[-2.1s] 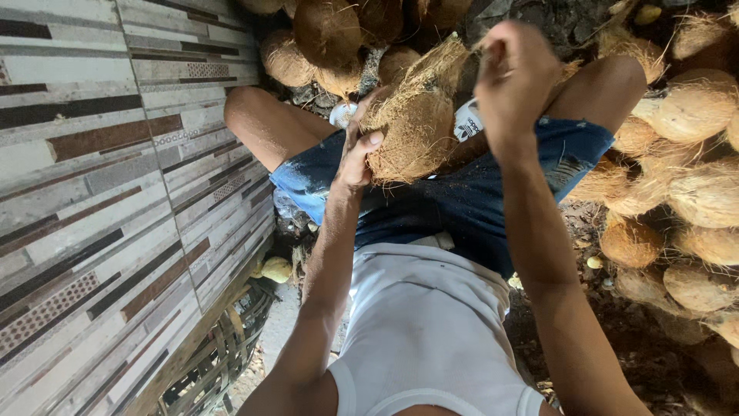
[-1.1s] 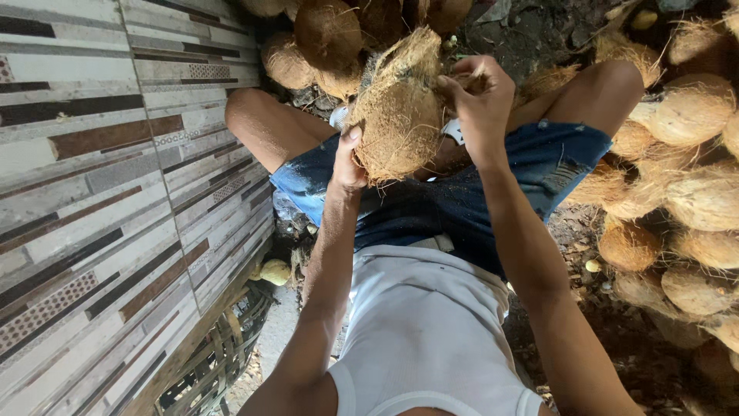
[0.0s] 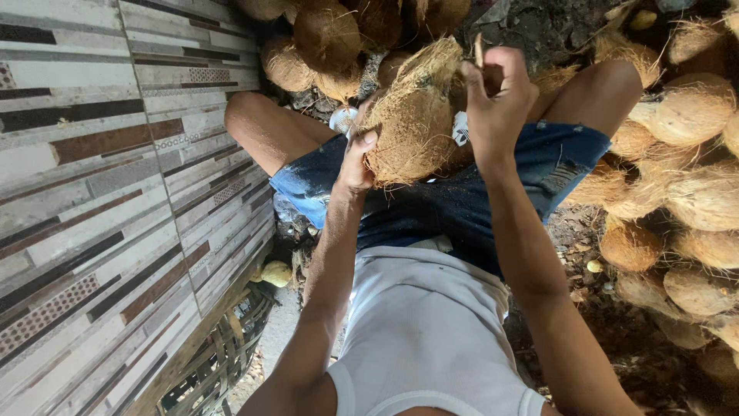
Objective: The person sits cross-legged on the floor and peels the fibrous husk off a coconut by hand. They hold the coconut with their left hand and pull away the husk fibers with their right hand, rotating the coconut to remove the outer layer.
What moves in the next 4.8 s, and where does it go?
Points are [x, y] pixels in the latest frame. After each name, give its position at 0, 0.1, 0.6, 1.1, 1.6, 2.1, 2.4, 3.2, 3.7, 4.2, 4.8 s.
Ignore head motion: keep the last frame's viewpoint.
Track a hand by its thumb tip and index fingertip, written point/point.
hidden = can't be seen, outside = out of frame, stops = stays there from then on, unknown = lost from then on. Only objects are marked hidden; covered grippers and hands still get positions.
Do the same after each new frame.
fibrous brown coconut: [411, 122] [410, 121] [407, 125] [401, 119] [403, 129] [405, 123] [407, 121] [407, 118] [401, 117] [394, 120] [379, 130]
tuft of husk fibers: [480, 58] [466, 63] [463, 74] [465, 75] [467, 76] [466, 76] [461, 85] [459, 83] [451, 95] [453, 75] outside
left hand: [376, 141]/[385, 95] [376, 140]/[383, 93] [384, 150]/[371, 98] [360, 146]/[382, 119] [357, 148]/[384, 125] [358, 145]/[383, 119] [358, 143]/[385, 118] [359, 139]/[385, 115] [356, 134]/[380, 113] [351, 133]/[375, 118] [340, 143]/[364, 122]
right hand: [468, 66]/[474, 68] [457, 69]/[468, 79] [435, 81]/[466, 102] [469, 63]/[472, 87] [442, 80]/[472, 101] [465, 71]/[470, 98] [477, 72]/[473, 98] [475, 77]/[475, 106] [459, 81]/[460, 88] [457, 56]/[447, 60] outside

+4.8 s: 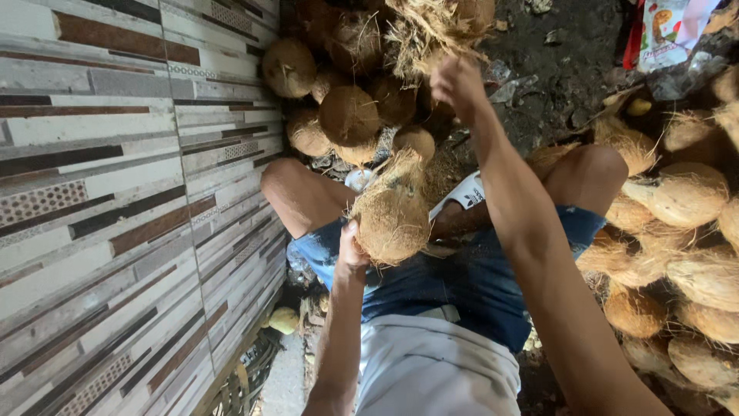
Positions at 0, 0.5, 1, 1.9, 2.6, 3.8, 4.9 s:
fibrous brown coconut: [393, 214] [407, 208] [428, 228] [429, 237] [426, 243] [432, 242] [438, 238]
left hand: [357, 227]/[379, 204] [367, 224]/[392, 208] [387, 239]/[406, 190] [384, 249]/[407, 202] [384, 261]/[411, 205] [406, 239]/[416, 198] [428, 248]/[421, 197]
right hand: [438, 64]/[436, 63] [470, 131]/[464, 133] [482, 209]/[487, 189] [480, 210]/[478, 200] [465, 211]/[465, 195] [452, 205]/[456, 212] [462, 201]/[469, 224]

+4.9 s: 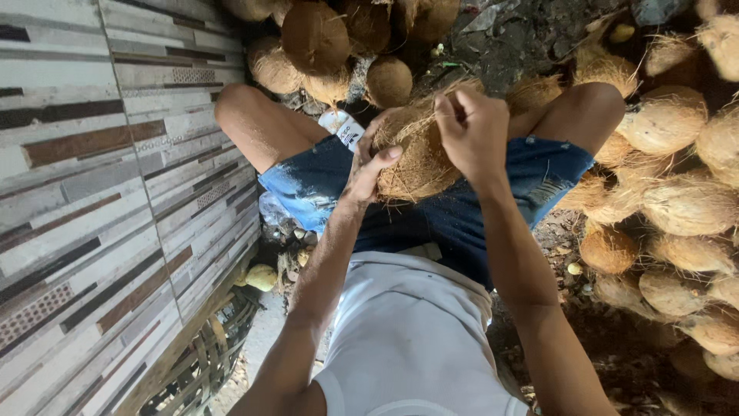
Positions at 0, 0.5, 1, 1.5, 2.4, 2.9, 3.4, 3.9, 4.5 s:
fibrous brown coconut: [416, 148] [424, 139] [424, 138] [419, 138] [413, 129] [414, 127] [409, 125] [431, 133] [405, 122]
strip of husk fibers: hidden hidden hidden hidden hidden [454, 113] [411, 115] [532, 104] [477, 86]
left hand: [405, 153]/[396, 108] [418, 165]/[402, 103] [404, 153]/[398, 101] [406, 155]/[400, 102] [412, 151]/[404, 111] [410, 149]/[388, 94] [422, 153]/[389, 95] [391, 149]/[377, 100] [375, 149]/[383, 121]
right hand: [441, 102]/[448, 130] [453, 114]/[470, 136] [445, 121]/[453, 86] [422, 125]/[466, 118] [433, 101]/[446, 143] [437, 115]/[457, 141] [424, 122]/[432, 135] [491, 105]/[492, 118] [453, 111]/[481, 149]

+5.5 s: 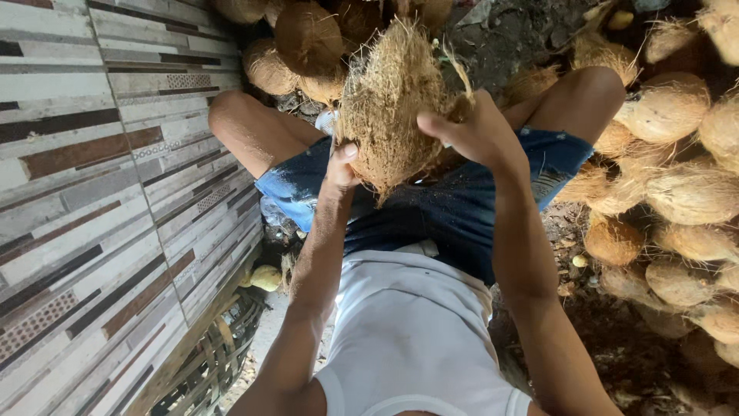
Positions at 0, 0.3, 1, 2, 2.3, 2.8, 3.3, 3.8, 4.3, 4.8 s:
fibrous brown coconut: [389, 106] [387, 103] [375, 93] [380, 101] [376, 95] [394, 98] [391, 98] [392, 94] [386, 84] [377, 85]
strip of husk fibers: [461, 92] [456, 112] [432, 86] [428, 96] [428, 98] [434, 118] [440, 137] [458, 131] [434, 125] [417, 121]
left hand: [352, 144]/[352, 112] [339, 132]/[358, 109] [349, 144]/[339, 114] [338, 109]/[365, 95] [343, 116]/[365, 90] [370, 127]/[351, 97] [345, 104]/[376, 89] [342, 90]/[368, 82] [356, 105]/[352, 86] [342, 92]/[350, 82]
right hand: [417, 124]/[455, 136] [433, 98]/[438, 139] [433, 106]/[448, 63] [405, 104]/[432, 124] [414, 139]/[428, 94] [421, 132]/[463, 146] [430, 115]/[450, 143] [477, 109]/[468, 147] [409, 150]/[436, 102] [406, 133]/[428, 137]

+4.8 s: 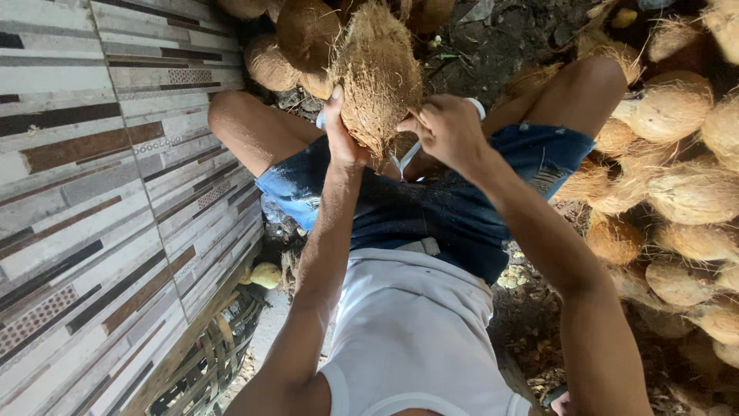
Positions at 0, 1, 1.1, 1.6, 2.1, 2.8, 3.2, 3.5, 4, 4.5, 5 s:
fibrous brown coconut: [379, 81] [381, 84] [382, 82] [337, 56] [322, 69] [337, 102] [347, 112] [350, 108] [412, 118] [429, 131] [418, 125]
strip of husk fibers: [418, 118] [425, 120] [422, 121] [426, 112] [495, 66] outside hidden hidden hidden hidden hidden
left hand: [343, 88]/[351, 78] [347, 79]/[349, 81] [345, 87]/[345, 91] [294, 72]/[316, 43] [281, 96]/[309, 69] [304, 123]/[322, 107] [314, 129]/[321, 108] [307, 120]/[327, 100] [394, 184]/[360, 104] [384, 157]/[394, 97] [385, 154]/[376, 107]
right hand: [407, 130]/[429, 134] [406, 131]/[441, 141] [410, 135]/[444, 144] [436, 134]/[439, 147] [500, 29]/[507, 19] outside outside outside [458, 85]/[451, 69] [481, 97]/[468, 81] [484, 94]/[478, 60]

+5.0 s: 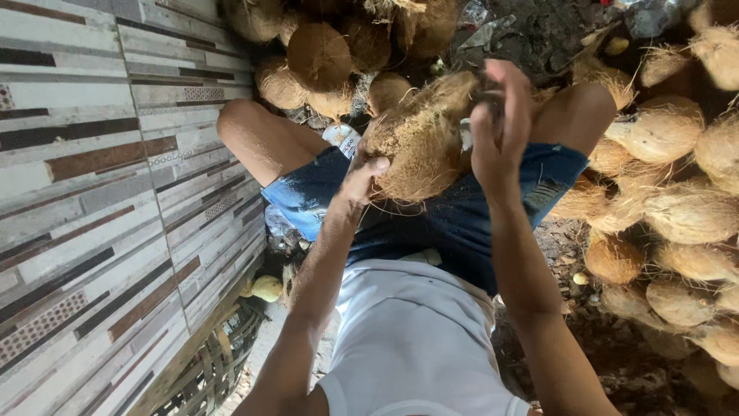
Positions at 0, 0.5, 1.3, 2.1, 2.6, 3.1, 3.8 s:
fibrous brown coconut: [419, 141] [415, 153] [414, 151] [416, 133] [419, 135] [424, 121] [435, 124]
left hand: [388, 167]/[379, 124] [402, 165]/[389, 123] [410, 164]/[398, 115] [389, 153]/[387, 117] [406, 159]/[392, 108] [426, 150]/[398, 102] [364, 122]/[412, 114]
right hand: [482, 111]/[476, 81] [418, 125]/[419, 136] [422, 130]/[425, 135] [465, 98]/[462, 95] [432, 103]/[473, 132] [452, 101]/[458, 125] [505, 103]/[503, 132]

